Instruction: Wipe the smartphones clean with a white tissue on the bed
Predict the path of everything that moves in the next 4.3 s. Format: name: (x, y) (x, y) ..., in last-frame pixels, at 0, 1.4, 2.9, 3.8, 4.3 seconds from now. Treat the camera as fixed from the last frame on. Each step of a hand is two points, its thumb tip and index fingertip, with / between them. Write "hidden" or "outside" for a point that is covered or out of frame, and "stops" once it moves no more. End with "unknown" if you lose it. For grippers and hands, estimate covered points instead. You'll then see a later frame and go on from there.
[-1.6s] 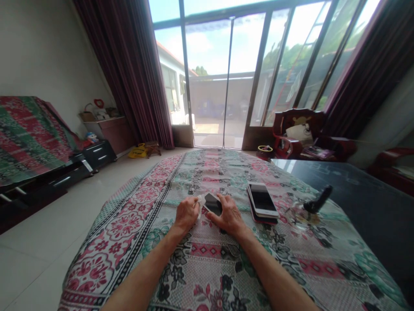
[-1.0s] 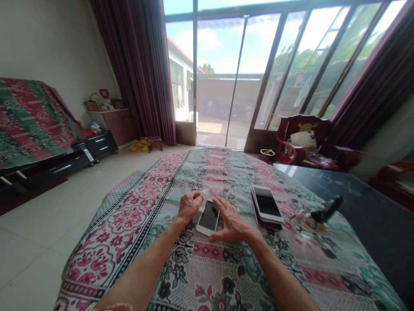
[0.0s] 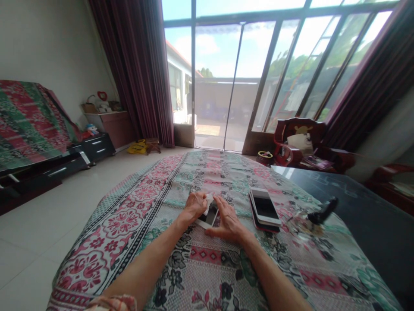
small white smartphone: (209, 215) (210, 215) (207, 209) (209, 203) (213, 203)
white tissue: (208, 202) (213, 198) (187, 203) (175, 216) (175, 216)
left hand: (205, 200)/(206, 200) (209, 196)/(209, 197) (181, 205)/(182, 202) (208, 211)/(204, 200) (204, 207)/(210, 200)
right hand: (208, 233)/(213, 198) (207, 233)/(214, 196) (223, 215)/(219, 205) (228, 211)/(223, 197) (231, 206)/(227, 197)

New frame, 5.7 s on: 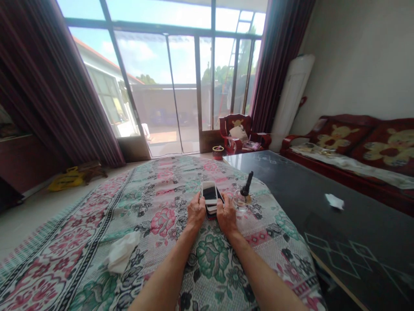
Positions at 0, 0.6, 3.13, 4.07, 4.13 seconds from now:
small white smartphone: (210, 194) (211, 194) (46, 253) (66, 242) (69, 238)
stack of smartphones: (212, 206) (212, 207) (52, 270) (67, 262) (69, 258)
left hand: (202, 197)/(204, 193) (205, 201)/(208, 196) (31, 261)/(47, 252) (50, 247)/(61, 237) (54, 243)/(66, 233)
right hand: (220, 200)/(219, 193) (219, 201)/(217, 195) (61, 253)/(70, 243) (73, 276)/(83, 236) (75, 272)/(84, 234)

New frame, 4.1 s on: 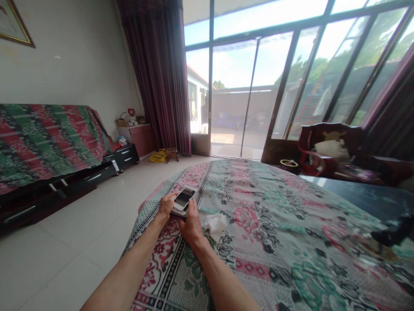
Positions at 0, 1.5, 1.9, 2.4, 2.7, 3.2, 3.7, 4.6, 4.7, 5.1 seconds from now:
white tissue: (215, 225) (221, 221) (253, 243) (277, 234) (274, 233) (280, 240) (279, 234) (266, 229) (268, 230) (272, 230)
left hand: (176, 197)/(180, 193) (214, 214)/(217, 204) (271, 240)/(269, 241) (277, 222)/(276, 224) (273, 223)/(273, 224) (289, 235)/(288, 234) (277, 222)/(285, 226) (268, 217)/(267, 214) (272, 220)/(271, 216) (281, 228)/(279, 220)
right hand: (183, 222)/(189, 199) (232, 221)/(226, 217) (271, 226)/(262, 220) (306, 228)/(283, 222) (285, 231)/(277, 227) (287, 231)/(279, 225) (291, 227)/(283, 224) (282, 225)/(274, 219) stops

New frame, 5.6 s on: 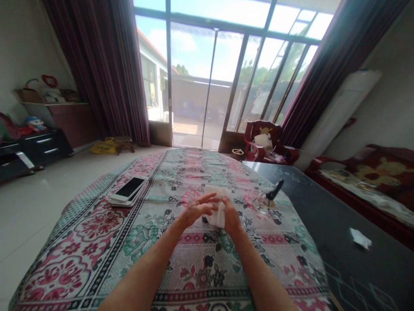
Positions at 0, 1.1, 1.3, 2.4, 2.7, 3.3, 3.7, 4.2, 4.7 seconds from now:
white tissue: (217, 207) (213, 202) (211, 204) (202, 200) (199, 200) (200, 202) (200, 202) (201, 201) (198, 196)
clear spray bottle with black trigger: (268, 200) (268, 200) (268, 200) (268, 200) (272, 199) (272, 199) (265, 191) (259, 191) (258, 194)
right hand: (221, 196)/(213, 196) (216, 198)/(210, 196) (214, 200)/(210, 197) (240, 203)/(237, 200) (270, 202)/(274, 199) (268, 197)/(281, 192) (258, 194)/(271, 189) (255, 193)/(260, 192) (255, 191)/(257, 181)

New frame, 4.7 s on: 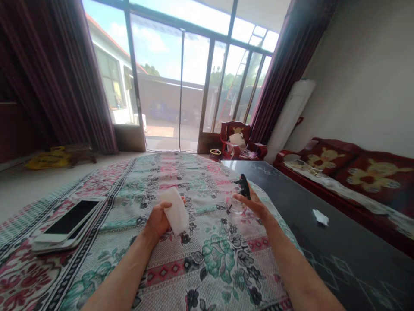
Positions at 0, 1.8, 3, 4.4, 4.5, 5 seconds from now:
white tissue: (175, 210) (165, 197) (166, 198) (183, 205) (184, 205) (193, 215)
clear spray bottle with black trigger: (241, 196) (202, 252) (238, 190) (245, 195) stops
left hand: (173, 204)/(180, 195) (165, 196)/(160, 188) (166, 197)/(165, 190) unknown
right hand: (238, 195)/(238, 183) (190, 244)/(182, 233) (229, 187)/(236, 176) unknown

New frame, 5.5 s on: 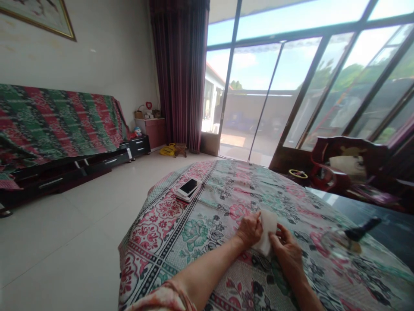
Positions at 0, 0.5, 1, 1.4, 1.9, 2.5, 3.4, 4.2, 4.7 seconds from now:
white tissue: (266, 232) (272, 227) (267, 229) (265, 227) (258, 230) (254, 231) (255, 234) (252, 229) (253, 227)
left hand: (260, 223)/(262, 212) (258, 222)/(261, 212) (262, 224)/(259, 213) (261, 221)/(261, 212) (261, 217)/(259, 221) (259, 217)/(257, 220) (262, 220)/(259, 222) (256, 213)/(255, 215) (254, 214)/(254, 215)
right hand: (270, 230)/(273, 222) (276, 228)/(282, 223) (273, 229)/(276, 221) (273, 227)/(271, 225) (270, 228)/(271, 226) (267, 231)/(263, 227) (268, 233)/(263, 233) (296, 239)/(287, 242) outside

